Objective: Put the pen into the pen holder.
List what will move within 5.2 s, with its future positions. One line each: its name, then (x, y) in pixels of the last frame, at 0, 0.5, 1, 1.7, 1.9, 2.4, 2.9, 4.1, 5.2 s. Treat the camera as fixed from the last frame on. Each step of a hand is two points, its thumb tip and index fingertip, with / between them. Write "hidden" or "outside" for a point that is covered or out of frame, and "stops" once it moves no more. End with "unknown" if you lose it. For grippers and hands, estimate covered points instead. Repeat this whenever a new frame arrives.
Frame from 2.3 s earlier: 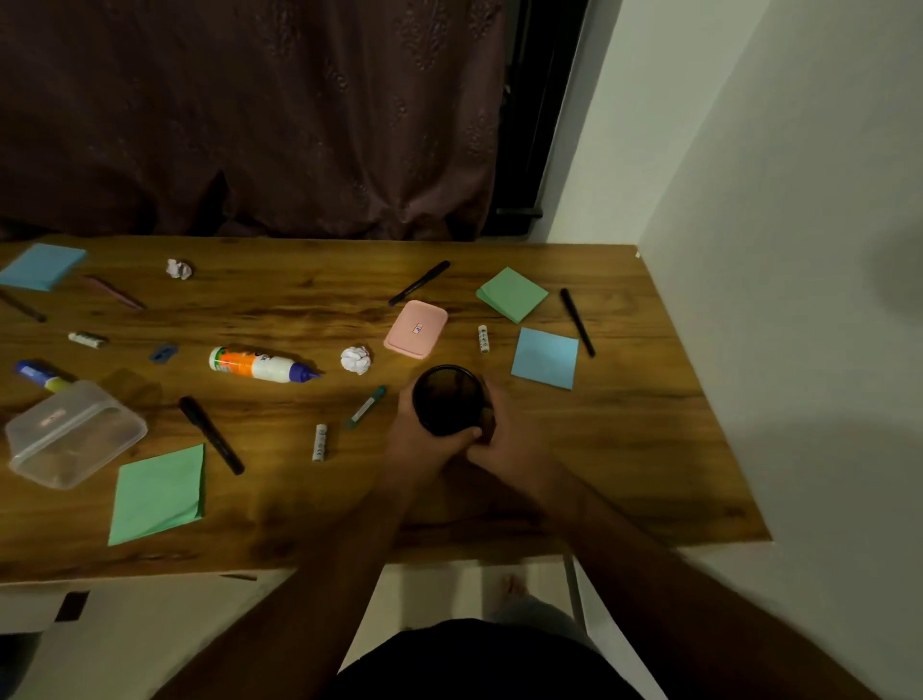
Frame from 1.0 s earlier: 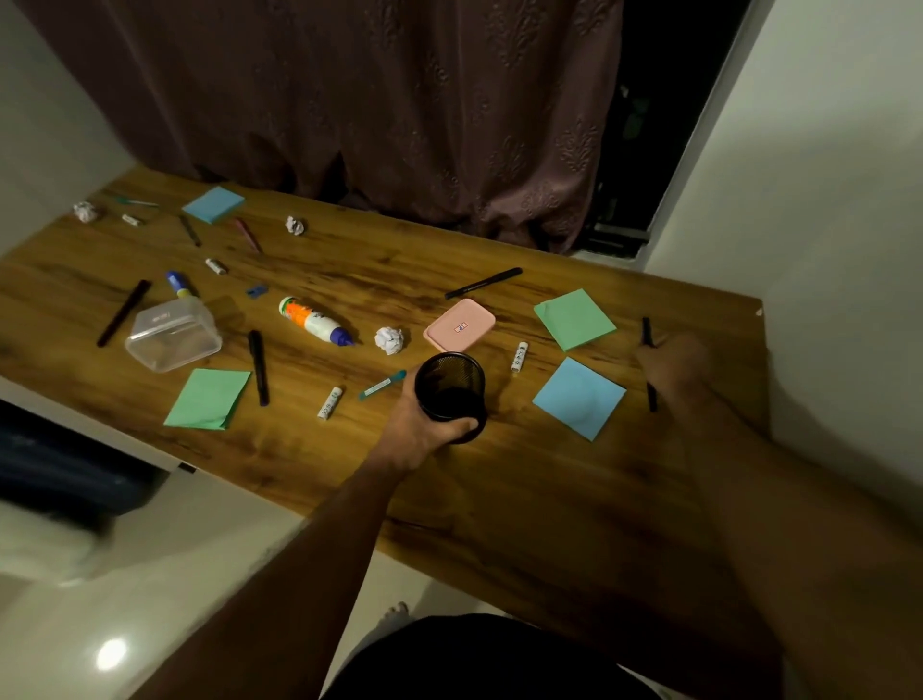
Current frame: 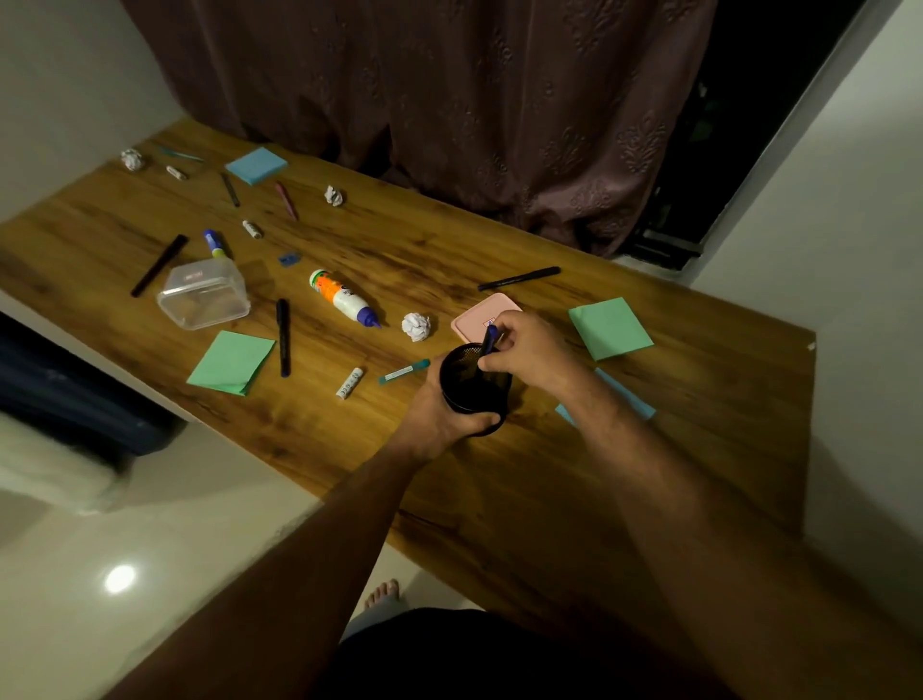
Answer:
black mesh pen holder: (473, 384) (476, 381) (475, 384) (477, 381) (477, 380) (472, 378) (398, 390) (124, 387) (84, 317)
dark pen with blue cap: (486, 351) (495, 343) (494, 397) (495, 401) (494, 402) (452, 402) (406, 403) (93, 389) (52, 307)
black pen: (519, 279) (519, 279) (513, 285) (488, 314) (493, 363) hidden hidden hidden hidden
dark pen with blue cap: (283, 338) (283, 338) (283, 338) (283, 338) (283, 338) (283, 338) (283, 338) (277, 332) (69, 271)
left hand: (497, 423)/(467, 355) (501, 418)/(470, 352) (492, 423)/(466, 355) (501, 420)/(466, 357) (499, 420)/(463, 354) (500, 417)/(462, 353) (428, 425)/(376, 365) (162, 416)/(107, 370) (116, 338)/(73, 305)
right hand: (477, 367)/(488, 347) (528, 290)/(534, 284) (546, 284)/(540, 272) (529, 309)/(526, 308) (520, 357)/(525, 353) (479, 370)/(500, 363) (429, 332)/(448, 338) (258, 327)/(279, 323) (72, 272)/(74, 255)

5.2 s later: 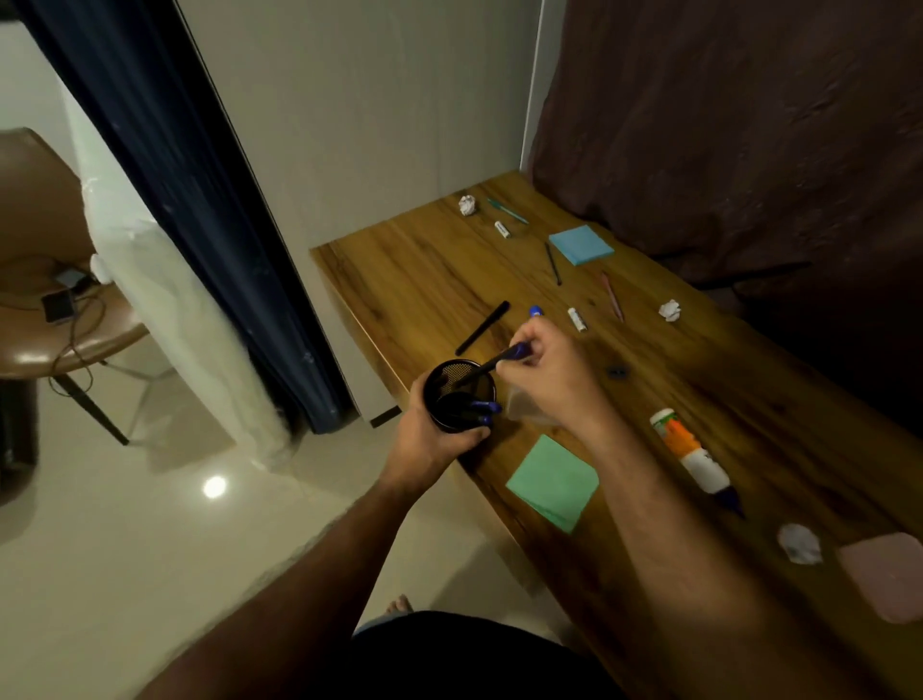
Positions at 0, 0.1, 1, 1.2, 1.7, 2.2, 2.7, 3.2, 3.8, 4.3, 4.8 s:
black mesh pen holder: (459, 395) (446, 382) (395, 342) (395, 332) (398, 330) (410, 328) (438, 322) (461, 313) (496, 275) (495, 251) (497, 244)
dark pen with blue cap: (482, 408) (467, 395) hidden hidden hidden hidden hidden hidden hidden hidden hidden
black pen: (483, 328) (483, 328) (483, 328) (483, 328) (484, 335) (437, 261) (465, 306) hidden hidden hidden hidden
red pen: (613, 297) (613, 297) (613, 297) (613, 297) (613, 297) (613, 297) (613, 297) (613, 297) (613, 297) (615, 292) (534, 217)
left hand: (489, 435)/(445, 374) (477, 420)/(436, 361) (423, 373)/(383, 318) (425, 363)/(381, 306) (422, 358)/(384, 306) (437, 356)/(399, 305) (466, 354)/(430, 299) (487, 343)/(449, 294) (510, 301)/(490, 258) (504, 275)/(493, 239) (500, 269)/(496, 234)
right hand: (499, 369)/(511, 356) (478, 373)/(489, 362) (449, 349)/(433, 318) (484, 325)/(469, 301) (499, 318)/(495, 313) (459, 269)/(467, 270) (460, 303)/(470, 307) (479, 285)/(497, 298) (604, 296)/(612, 300) (617, 307)/(618, 312) (543, 211)/(539, 214)

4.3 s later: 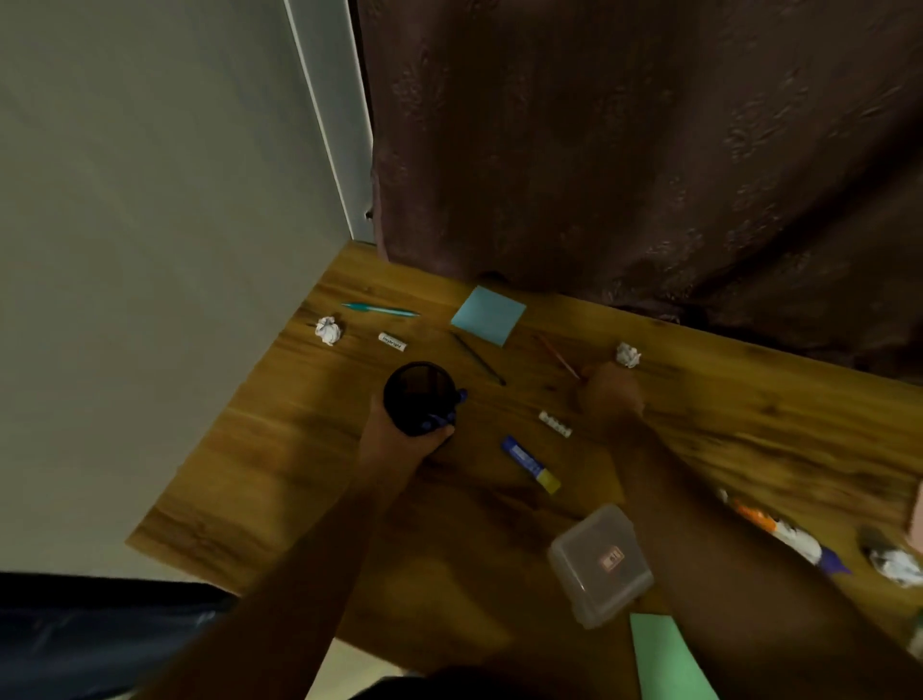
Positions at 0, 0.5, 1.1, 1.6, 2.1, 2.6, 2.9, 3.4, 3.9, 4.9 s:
black mesh pen holder: (420, 398) (415, 386) (414, 389) (413, 387) (409, 386) (409, 387) (403, 389) (359, 389) (357, 388) (410, 388)
red pen: (561, 359) (465, 348) (437, 383) (436, 382) (434, 379) (431, 381) (426, 383) (388, 384) (386, 383) (420, 378)
thin dark gray pen: (480, 359) (480, 359) (475, 356) (471, 354) (447, 299) (425, 364) hidden hidden hidden hidden
teal pen: (381, 309) (381, 309) (381, 309) (381, 309) (381, 309) (381, 309) (381, 309) (377, 310) (386, 298) (413, 372)
left hand: (454, 429)/(404, 380) (441, 420)/(403, 370) (433, 418)/(408, 371) (437, 419)/(404, 368) (435, 418)/(399, 365) (434, 419)/(407, 370) (426, 420)/(401, 377) (387, 418)/(346, 373) (387, 413)/(351, 360) (438, 420)/(386, 367)
right hand: (584, 385)/(581, 384) (479, 348)/(473, 351) (443, 347)/(461, 370) (507, 371)/(517, 368) (481, 298)/(479, 300) (444, 361)/(437, 363) (422, 339)/(434, 346) (394, 322)/(401, 305) (404, 303)/(410, 307) (430, 364)/(434, 350)

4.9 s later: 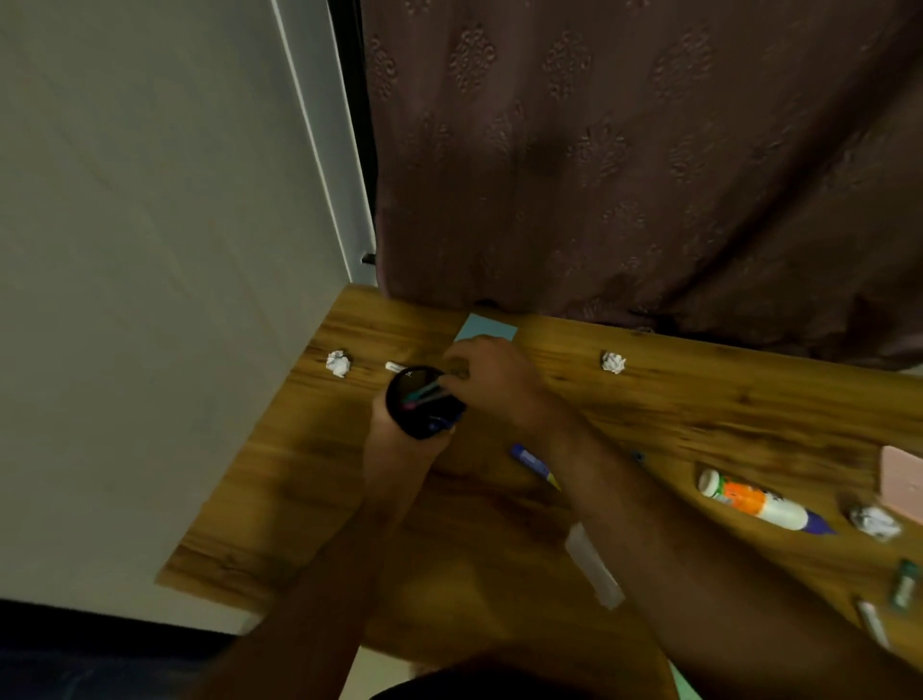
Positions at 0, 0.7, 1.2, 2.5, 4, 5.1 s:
black mesh pen holder: (424, 403) (511, 443) (499, 491) (728, 486) (867, 567) outside
red pen: (428, 397) (546, 439) (539, 487) (809, 501) outside outside
teal pen: (424, 390) (531, 426) (519, 472) (773, 476) (907, 562) outside
small blue cap: (637, 458) (626, 448) (618, 441) hidden hidden hidden
short green and white marker: (903, 586) (903, 586) (903, 586) hidden outside hidden
left hand: (452, 429)/(400, 385) (562, 468)/(489, 433) (555, 516)/(470, 475) (806, 535)/(704, 463) outside/(858, 535) outside
right hand: (443, 375)/(445, 364) (632, 453)/(624, 434) (622, 451)/(610, 443) (880, 474)/(870, 487) outside outside

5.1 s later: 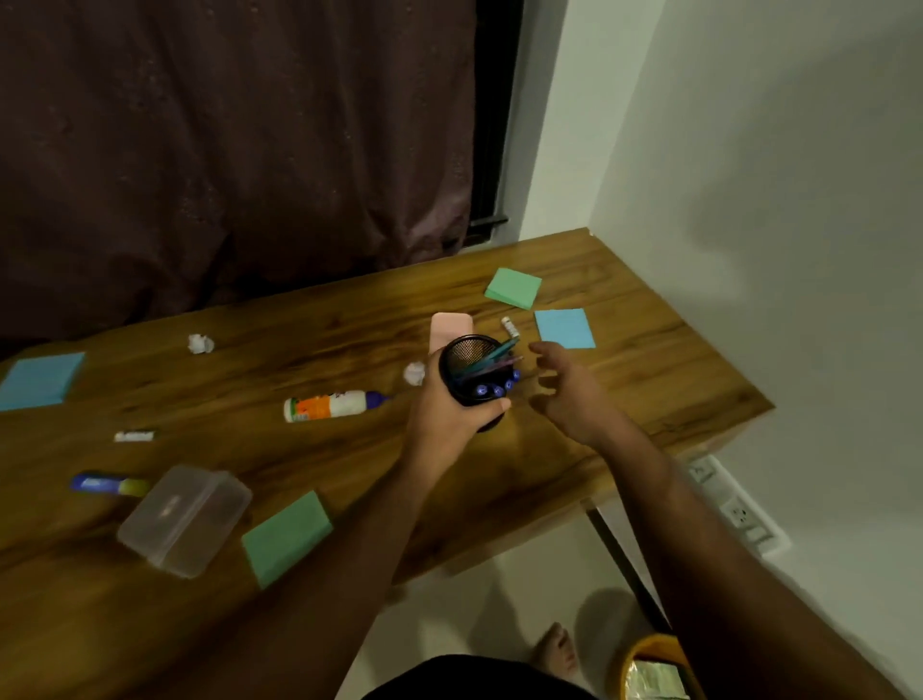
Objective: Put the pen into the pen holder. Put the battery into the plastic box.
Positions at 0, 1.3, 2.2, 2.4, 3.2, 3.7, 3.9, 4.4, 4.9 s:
black mesh pen holder: (476, 374) (743, 363) (752, 363) (745, 368) stops
red pen: (495, 367) hidden (783, 358) (784, 357) hidden hidden hidden hidden hidden
teal pen: (489, 358) (756, 355) stops
clear plastic box: (185, 520) (185, 520) (185, 520) (185, 520) (185, 520) (185, 520) (185, 520) (196, 505) (360, 375)
left hand: (514, 404)/(462, 347) (761, 385)/(732, 343) (764, 383)/(726, 335) (724, 374)/(684, 336) (483, 377)/(458, 362) (313, 407)/(292, 392) (226, 445)/(199, 429) (206, 506)/(159, 466) (346, 368)/(338, 368)
right hand: (534, 399)/(531, 345) (725, 386)/(756, 361) (753, 393)/(772, 394) (720, 402)/(723, 414) (491, 389)/(499, 396) (360, 426)/(373, 431) (302, 451)/(317, 452) (280, 476)/(288, 469) (372, 346)/(376, 347)

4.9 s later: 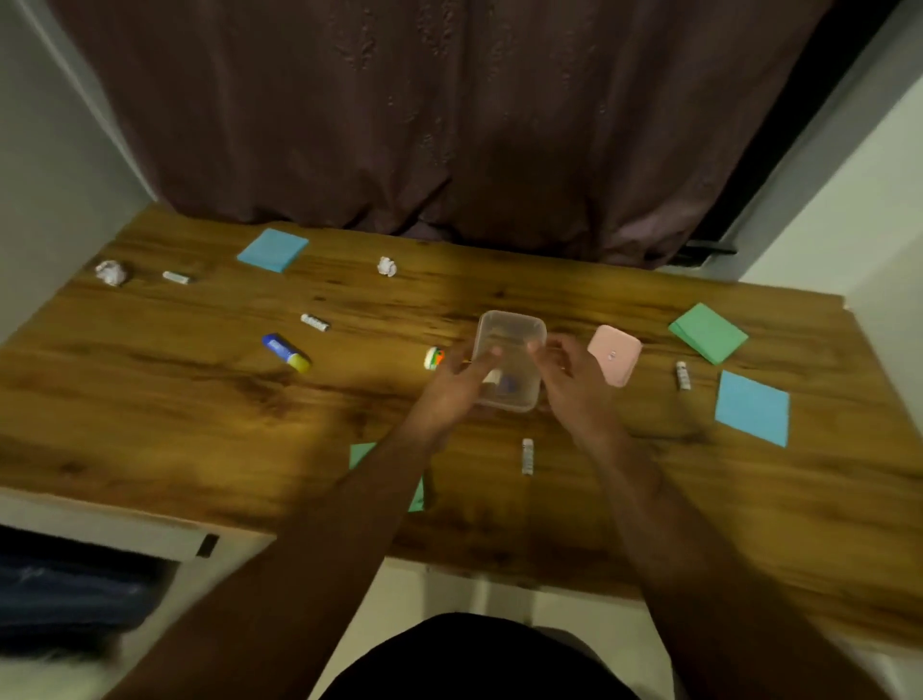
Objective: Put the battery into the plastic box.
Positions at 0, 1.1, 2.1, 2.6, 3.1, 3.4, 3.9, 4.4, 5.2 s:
clear plastic box: (508, 361) (631, 445) stops
white battery: (682, 375) (682, 375) (661, 350) (627, 434) hidden hidden hidden (629, 468) (629, 468)
white battery: (528, 456) (528, 456) (528, 456) (541, 425) (594, 402) (649, 408) hidden hidden hidden
left hand: (498, 347)/(490, 342) (627, 388)/(610, 402) (542, 415)/(519, 411) (551, 435)/(542, 427) (602, 413)/(595, 402) (649, 412)/(647, 399) (651, 435)/(640, 425) (660, 418)/(654, 417) (316, 408)/(301, 399)
right hand: (533, 337)/(535, 339) (695, 401)/(688, 416) (658, 358)/(656, 345) (633, 432)/(625, 425) (620, 460)/(612, 443) (667, 382)/(660, 381) (664, 384)/(655, 383) (650, 358)/(652, 363) (370, 393)/(373, 390)

